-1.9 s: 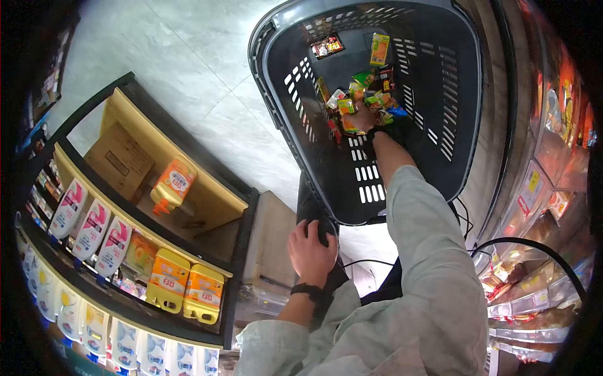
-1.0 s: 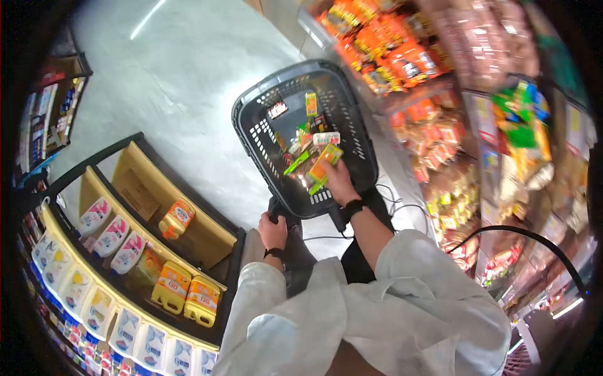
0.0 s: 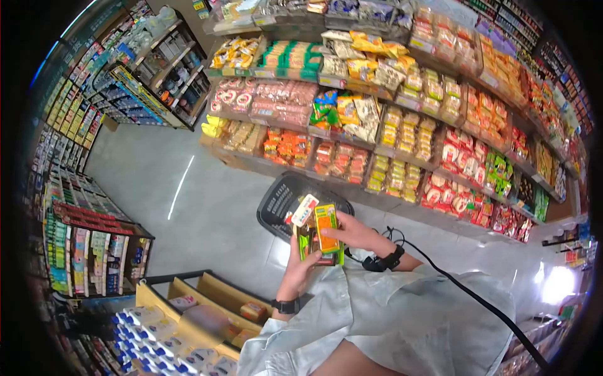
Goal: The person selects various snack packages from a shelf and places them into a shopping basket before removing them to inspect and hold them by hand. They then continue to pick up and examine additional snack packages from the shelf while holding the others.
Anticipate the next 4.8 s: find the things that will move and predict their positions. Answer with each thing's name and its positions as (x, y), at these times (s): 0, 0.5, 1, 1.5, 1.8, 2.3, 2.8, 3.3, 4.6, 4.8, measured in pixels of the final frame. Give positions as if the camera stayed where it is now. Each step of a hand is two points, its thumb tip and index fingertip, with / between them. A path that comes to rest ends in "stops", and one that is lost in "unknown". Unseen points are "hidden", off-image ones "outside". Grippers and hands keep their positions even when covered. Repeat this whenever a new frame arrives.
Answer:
orange snack packet with yellow-green border: (327, 228) (367, 256) (384, 247) (368, 269) (359, 282) (395, 285) (462, 274) (504, 292) (539, 200) (550, 160)
clear snack packet with white label: (305, 214) (355, 238) (369, 233) (352, 254) (342, 266) (385, 264) (464, 258) (512, 265) (546, 204) (550, 192)
round rice cracker in red wrapper: hidden (338, 240) hidden hidden hidden (396, 252) (473, 245) (518, 259) (548, 194) (549, 193)
dark brown snack packet: (320, 256) (359, 280) (367, 261) (347, 280) (339, 292) (374, 289) (457, 279) (504, 280) (546, 217) (551, 206)
bright green snack bag: (304, 245) (347, 264) (355, 249) (340, 266) hidden hidden hidden (508, 283) (549, 214) (553, 200)
left hand: (320, 253)/(306, 228) (359, 272)/(347, 248) (362, 251)/(363, 238) (346, 275)/(348, 258) (341, 288)/(341, 268) (379, 284)/(383, 267) (463, 274)/(462, 262) (508, 276)/(508, 270) (548, 214)/(545, 208) (553, 203)/(549, 197)
right hand: (324, 232)/(318, 218) (374, 261)/(368, 249) (389, 254)/(392, 243) (368, 277)/(372, 266) (359, 293)/(365, 284) (399, 292)/(401, 287) (478, 282)/(475, 278) (512, 296)/(514, 290) (550, 211)/(549, 209) (561, 186)/(559, 181)

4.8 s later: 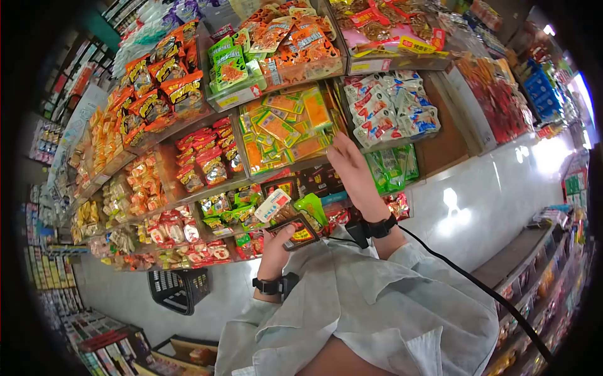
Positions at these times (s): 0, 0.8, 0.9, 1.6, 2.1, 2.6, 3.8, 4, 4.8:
clear snack packet with white label: (275, 209) (324, 188) (322, 194) (291, 234) (305, 249) (336, 253) (254, 245) (256, 246) (259, 253)
round rice cracker in red wrapper: (294, 200) (328, 171) (331, 179) (329, 225) (329, 237) (351, 232) (295, 206) (289, 194) (289, 217)
dark brown snack packet: (296, 232) (331, 212) (326, 219) (291, 258) (304, 273) (343, 275) (260, 266) (261, 269) (272, 271)
bright green snack bag: (312, 208) (349, 198) (344, 204) (310, 249) (323, 268) (358, 261) (274, 257) (275, 258) (283, 255)
left hand: (293, 230)/(290, 212) (334, 204)/(324, 189) (331, 212)/(323, 195) (291, 253)/(294, 233) (306, 268)/(310, 249) (347, 269)/(340, 253) (260, 261)/(263, 247) (261, 263)/(265, 249) (269, 267)/(266, 252)
right hand: (332, 158)/(335, 141) (334, 181)/(330, 168) (330, 191)/(325, 174) (324, 226)/(324, 217) (324, 237)/(322, 228) (351, 236)/(344, 231) (290, 210)/(291, 206) (284, 198)/(288, 195) (286, 215)/(281, 210)

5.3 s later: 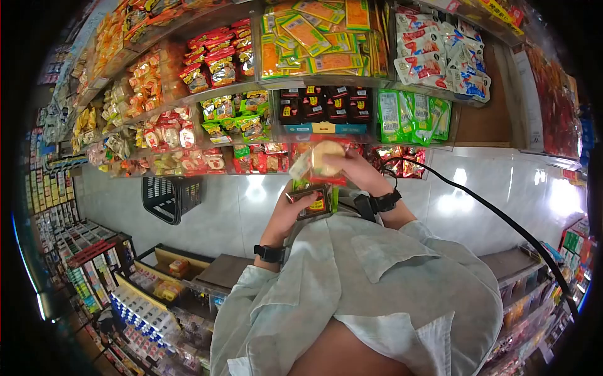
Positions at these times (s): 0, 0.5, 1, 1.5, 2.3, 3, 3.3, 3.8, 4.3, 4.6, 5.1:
clear snack packet with white label: (302, 169) (340, 149) (342, 135) (282, 165) (290, 139) (335, 96) (332, 98) hidden hidden hidden hidden
round rice cracker in red wrapper: (328, 158) (366, 151) (366, 141) (301, 158) (308, 140) (351, 102) (346, 104) (324, 141) (325, 158) (340, 154) (356, 168)
dark brown snack packet: (311, 202) (332, 189) (310, 169) (272, 154) (286, 134) (308, 99) hidden hidden hidden hidden hidden
bright green snack bag: (333, 197) (349, 188) (331, 173) (312, 171) (283, 169) (319, 127) (313, 131) (297, 147) (297, 156) (260, 128) (250, 127)
left hand: (315, 195)/(312, 178) (336, 183)/(331, 168) (304, 162)/(310, 156) (267, 150)/(278, 144) (277, 146)/(283, 150) (309, 101)/(316, 103) (307, 122)/(309, 112) (285, 160)/(287, 136) (288, 152)/(291, 150) (248, 144)/(248, 140) (278, 171)/(280, 165)
right hand: (326, 157)/(318, 149) (368, 149)/(357, 140) (367, 140)/(358, 133) (298, 157)/(299, 150) (305, 141)/(308, 135) (348, 100)/(345, 96) (346, 102)/(342, 99) (320, 141)/(320, 133) (321, 158)/(325, 153) (339, 154)/(340, 150) (357, 168)/(351, 161)

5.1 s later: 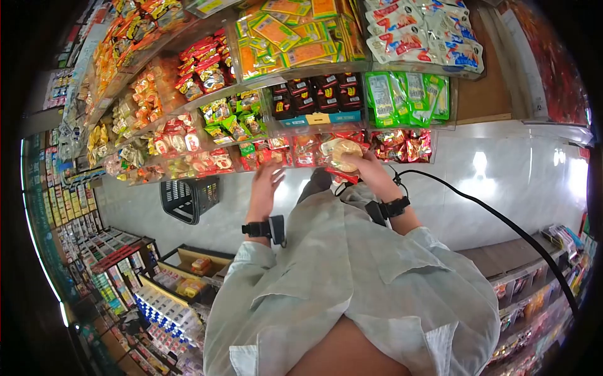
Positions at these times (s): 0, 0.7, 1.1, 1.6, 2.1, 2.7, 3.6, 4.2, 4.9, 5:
clear snack packet with white label: hidden (281, 189) (219, 242) (205, 232) (174, 175) (169, 161) (162, 262) (152, 272) (133, 262) (132, 261)
round rice cracker in red wrapper: (346, 155) (285, 205) (219, 248) (204, 243) (168, 183) hidden hidden hidden hidden hidden
left hand: (271, 165)/(275, 159) (291, 218)/(285, 197) (225, 253)/(223, 241) (208, 249)/(207, 241) (170, 196)/(171, 194) (170, 176)/(174, 168) (167, 267)/(169, 264) (155, 276)/(156, 275) (136, 264)/(137, 264) (135, 263)/(136, 263)
right hand: (346, 155)/(341, 149) (282, 212)/(282, 191) (221, 253)/(216, 239) (204, 242)/(206, 235) (167, 185)/(176, 178) (170, 163)/(170, 161) (162, 264)/(163, 261) (151, 273)/(153, 271) (133, 262)/(134, 260) (131, 261)/(132, 259)

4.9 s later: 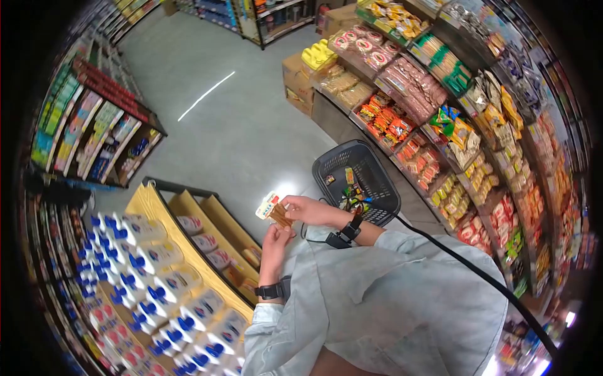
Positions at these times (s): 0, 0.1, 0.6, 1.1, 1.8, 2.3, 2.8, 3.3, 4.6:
clear snack packet with white label: (274, 211) (267, 203) (292, 158) (330, 161) (334, 214) (393, 278) (416, 310) (469, 301) (511, 271)
left hand: (287, 227)/(289, 229) (279, 219)/(280, 221) (295, 178)/(296, 178) (315, 169)/(314, 170) (317, 216)/(318, 215) (383, 285)/(381, 285) (410, 308)/(409, 305) (468, 298)/(466, 295) (499, 277)/(497, 276)
right hand: (286, 215)/(280, 210) (278, 206)/(273, 200) (301, 167)/(298, 162) (331, 175)/(333, 166) (329, 226)/(332, 225) (389, 287)/(394, 281) (410, 317)/(416, 313) (466, 305)/(467, 304) (506, 280)/(505, 278)

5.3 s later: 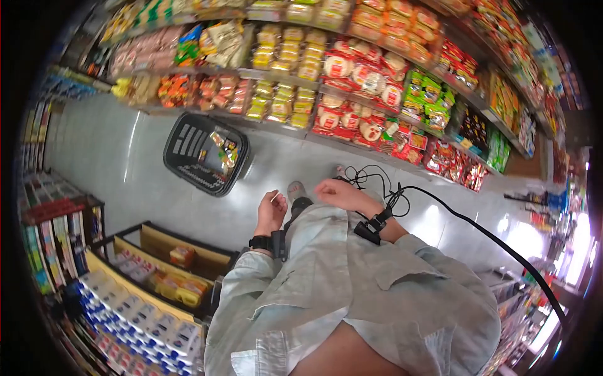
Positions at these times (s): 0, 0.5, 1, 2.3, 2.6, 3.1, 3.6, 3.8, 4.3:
small black and red snack packet: (203, 155) (203, 155) (203, 155) (203, 155) (207, 159) (211, 168) (226, 171) (232, 172) (231, 180)
left hand: (274, 191)/(277, 191) (253, 210)/(256, 209) (234, 217)/(237, 215) (195, 191)/(188, 192) (191, 190)/(185, 191) (192, 187)/(185, 188) (194, 186)/(187, 186) (197, 187)/(190, 187) (203, 190)/(196, 190)
right hand: (319, 197)/(317, 192) (280, 170)/(276, 169) (255, 161)/(253, 161) (214, 164)/(216, 161) (202, 156)/(204, 147) (205, 170)/(211, 166) (222, 176)/(227, 172) (228, 179)/(232, 176) (227, 182)/(231, 179)

